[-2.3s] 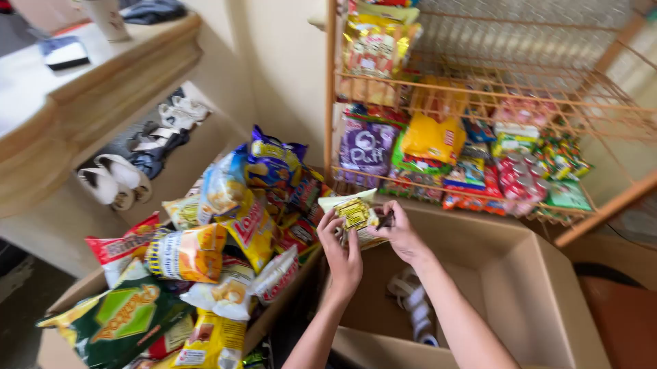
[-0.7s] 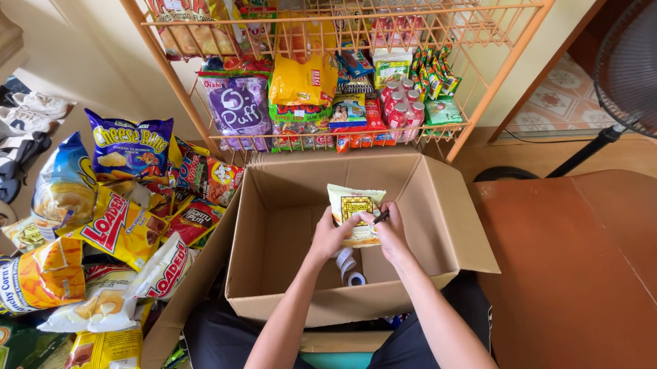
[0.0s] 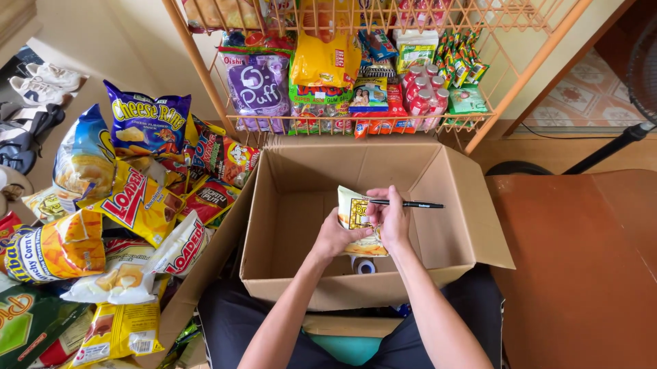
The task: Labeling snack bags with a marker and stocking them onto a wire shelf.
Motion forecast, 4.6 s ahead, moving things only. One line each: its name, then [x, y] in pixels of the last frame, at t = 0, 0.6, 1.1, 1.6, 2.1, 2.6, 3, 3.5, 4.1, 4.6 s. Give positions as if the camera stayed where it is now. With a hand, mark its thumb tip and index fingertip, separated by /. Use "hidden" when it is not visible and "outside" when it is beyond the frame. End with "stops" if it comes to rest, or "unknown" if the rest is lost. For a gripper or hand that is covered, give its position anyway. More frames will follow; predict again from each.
pale yellow Bread Pan snack bag: [359, 219] [353, 221] [352, 222] [351, 222] [351, 221] [353, 221] [345, 205] [355, 134] outside outside
black marker pen: [408, 204] [399, 222] [393, 219] [391, 219] [393, 217] [404, 215] [406, 214] [415, 153] outside outside
left hand: [371, 231]/[356, 213] [369, 233]/[360, 217] [365, 231]/[343, 217] [365, 231]/[343, 218] [365, 230]/[344, 217] [364, 230]/[341, 215] [358, 215]/[333, 198] [330, 122]/[328, 114] outside outside
right hand: [394, 188]/[371, 195] [369, 199]/[368, 204] [365, 203]/[375, 222] [364, 204]/[374, 222] [365, 204]/[375, 221] [376, 198]/[381, 214] [380, 196]/[383, 196] [368, 152]/[385, 140] outside outside

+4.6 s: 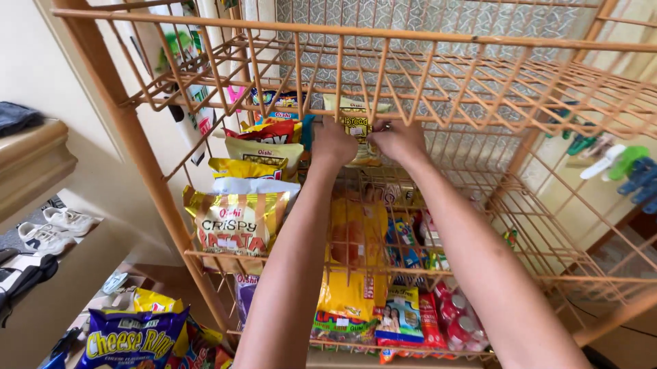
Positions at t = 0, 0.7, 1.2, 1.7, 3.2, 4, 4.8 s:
pale yellow Bread Pan snack bag: [355, 128] [337, 130] [337, 134] [334, 134] hidden hidden hidden
black marker pen: [382, 127] [366, 154] [355, 172] [360, 161] outside outside outside
left hand: [347, 136]/[327, 117] [341, 173]/[343, 143] [337, 169]/[334, 152] [337, 170]/[334, 152] outside outside outside
right hand: [371, 136]/[377, 130] [352, 131]/[350, 133] [357, 148]/[343, 141] [374, 144]/[344, 131] outside outside outside

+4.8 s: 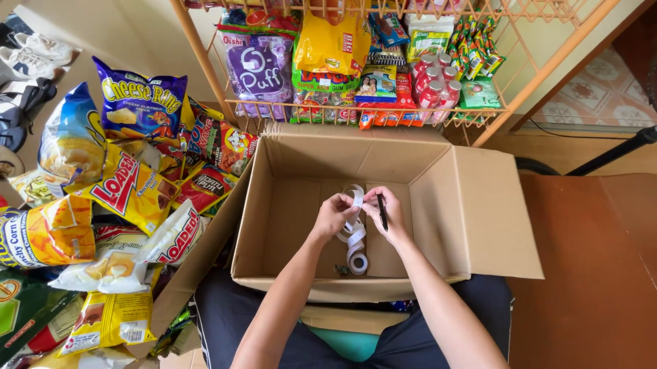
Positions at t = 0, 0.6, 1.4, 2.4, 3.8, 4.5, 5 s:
black marker pen: [382, 212] [371, 219] [370, 218] [261, 148] [413, 183] [394, 190] [396, 192]
red Boy Bawang snack bag: [222, 144] [222, 144] [222, 144] [222, 144] [373, 159] [379, 185] [375, 185]
white label roll with loose strip: [355, 236] [354, 240] [351, 249] stops
left hand: [356, 207]/[354, 204] [358, 209]/[356, 205] [355, 196]/[359, 200] [223, 164]/[212, 156] [368, 180]/[332, 154] [374, 180]/[358, 161] [370, 180]/[352, 171]
right hand: [362, 204]/[367, 197] [355, 204]/[361, 200] [364, 196]/[366, 194] [240, 132]/[246, 131] [393, 174]/[406, 174] [383, 188]/[394, 185] [381, 188]/[393, 187]

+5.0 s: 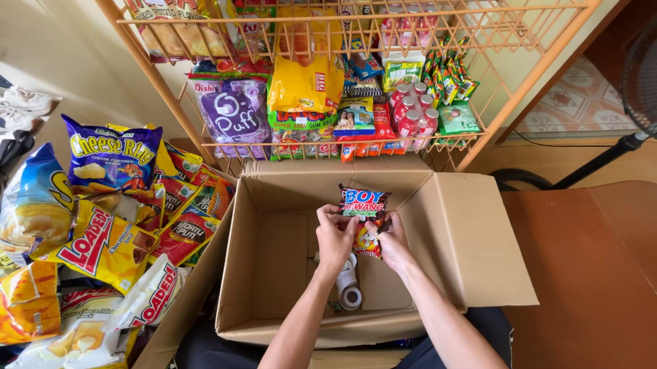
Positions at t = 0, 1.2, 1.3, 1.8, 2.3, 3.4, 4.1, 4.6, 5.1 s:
black marker pen: [385, 225] [396, 229] [411, 233] [386, 239] [388, 235] [409, 223] [401, 212] [405, 87] outside
red Boy Bawang snack bag: [363, 218] [342, 219] [341, 219] [344, 226] [344, 226] [343, 220] [344, 203] [343, 47] outside
left hand: [357, 217]/[337, 209] [327, 212]/[337, 215] [325, 212]/[332, 216] [331, 215]/[340, 221] [327, 213]/[338, 218] [323, 211]/[331, 216] [302, 194]/[313, 184] [294, 51]/[291, 35] outside
right hand: [369, 222]/[382, 220] [394, 213]/[390, 212] [410, 212]/[392, 207] [351, 212]/[357, 221] [357, 210]/[364, 231] [400, 201]/[385, 206] [359, 216]/[372, 207] [363, 56]/[399, 38] outside

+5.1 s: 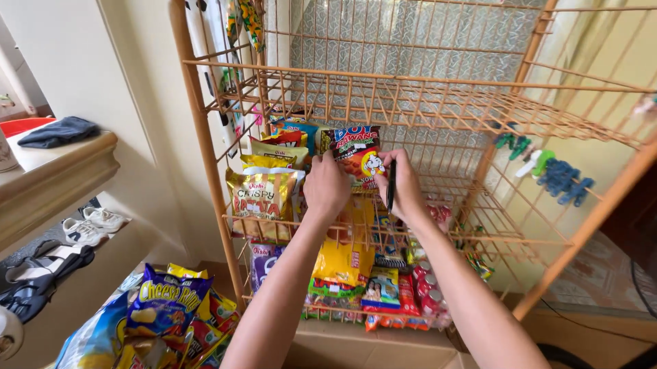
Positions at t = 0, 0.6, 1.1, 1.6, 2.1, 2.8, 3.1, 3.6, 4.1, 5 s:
black marker pen: [391, 186] [361, 164] [358, 188] [351, 184] [353, 189] [378, 282] outside outside outside outside
red Boy Bawang snack bag: [356, 158] [334, 143] [335, 151] [334, 144] [328, 154] stops
left hand: [340, 164]/[330, 153] [336, 166]/[320, 148] [335, 189]/[332, 170] [341, 192]/[338, 176] [347, 188]/[342, 184] [361, 260]/[365, 239] [358, 360]/[366, 339] outside outside outside
right hand: [376, 176]/[386, 163] [359, 173]/[349, 158] [361, 192]/[346, 174] [367, 178]/[340, 159] [362, 181]/[346, 173] [360, 254]/[366, 246] [368, 335]/[374, 333] outside outside outside

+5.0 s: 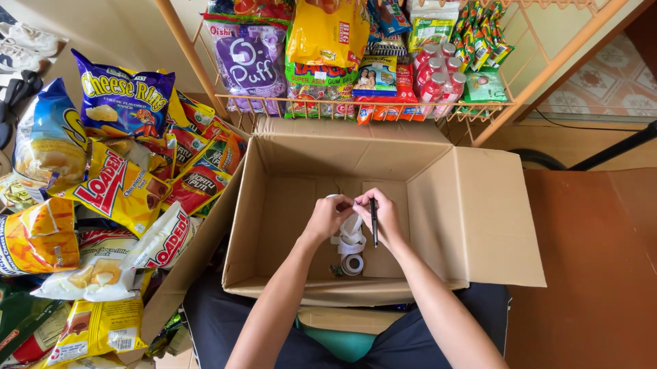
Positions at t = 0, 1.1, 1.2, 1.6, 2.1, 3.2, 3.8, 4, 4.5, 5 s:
black marker pen: [374, 221] [363, 230] [364, 229] [343, 199] [195, 173] hidden hidden [395, 195] [387, 201] [389, 208]
blue and yellow Sweet Corn bag: [49, 136] [49, 136] [49, 136] [49, 136] hidden [361, 159] [377, 183] stops
left hand: [353, 209]/[352, 203] [350, 187]/[357, 192] [345, 186]/[350, 190] [279, 163]/[264, 131] [83, 139]/outside [332, 172]/[306, 150] [367, 180]/[365, 178] [374, 185]/[370, 183] [367, 189]/[362, 189] [367, 187]/[340, 182]
right hand: [356, 206]/[365, 203] [355, 206]/[358, 204] [355, 203]/[358, 201] [326, 175]/[333, 171] [154, 145]/[162, 138] [376, 171]/[376, 166] [382, 189]/[406, 186] [377, 191]/[405, 187] [372, 193]/[400, 190] [375, 190]/[402, 192]

